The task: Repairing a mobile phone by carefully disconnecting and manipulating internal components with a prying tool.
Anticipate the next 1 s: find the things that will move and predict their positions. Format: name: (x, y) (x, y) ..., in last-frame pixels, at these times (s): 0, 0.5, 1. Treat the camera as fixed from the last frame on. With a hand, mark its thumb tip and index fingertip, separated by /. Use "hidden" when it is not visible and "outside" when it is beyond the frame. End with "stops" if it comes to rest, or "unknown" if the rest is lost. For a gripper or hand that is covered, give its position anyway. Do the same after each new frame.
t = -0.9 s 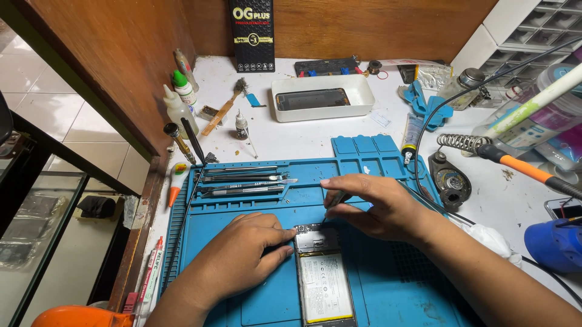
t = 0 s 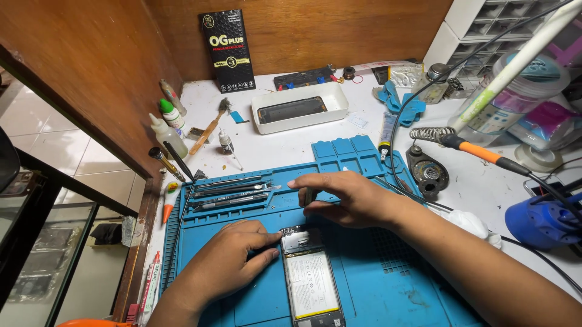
small precision screwdriver: (307, 198) (321, 201) (316, 205)
right hand: (308, 211)/(291, 187) (321, 209)/(313, 175) (320, 216)/(309, 182)

